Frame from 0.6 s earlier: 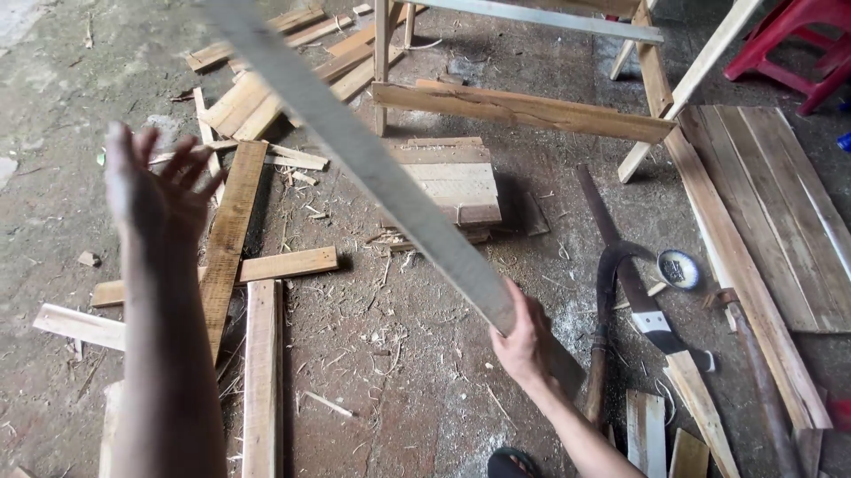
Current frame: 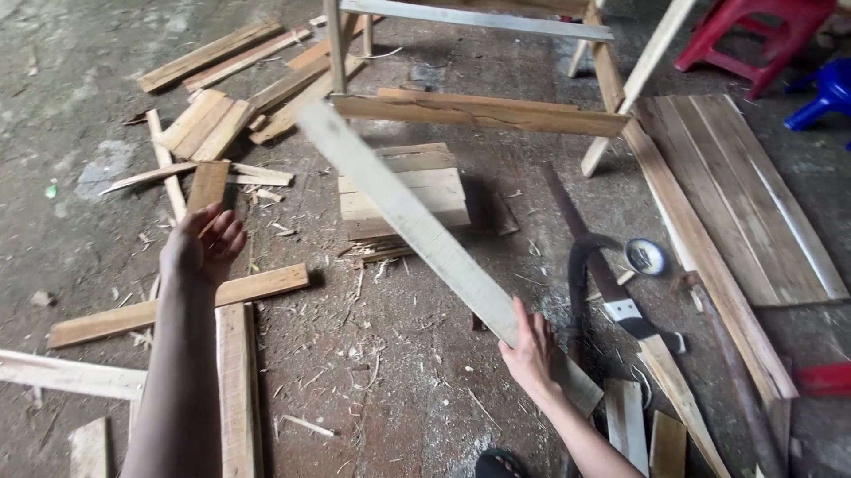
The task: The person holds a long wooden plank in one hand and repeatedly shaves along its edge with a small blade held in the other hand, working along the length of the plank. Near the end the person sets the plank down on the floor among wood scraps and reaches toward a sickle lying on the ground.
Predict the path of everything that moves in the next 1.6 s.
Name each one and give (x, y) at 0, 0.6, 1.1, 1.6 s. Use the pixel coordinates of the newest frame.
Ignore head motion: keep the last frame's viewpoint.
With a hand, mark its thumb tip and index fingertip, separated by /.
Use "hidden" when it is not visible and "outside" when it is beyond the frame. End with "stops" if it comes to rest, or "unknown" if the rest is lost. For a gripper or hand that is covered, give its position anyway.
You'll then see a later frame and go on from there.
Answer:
long wooden plank: (445, 252) (431, 243) (264, 217) (258, 194)
left hand: (204, 211)/(214, 206) (214, 211)/(224, 208) (105, 172)/(136, 153) (95, 172)/(101, 149)
right hand: (504, 342)/(519, 294) (493, 336)/(510, 290) (456, 326)/(483, 266) (571, 371)/(587, 367)

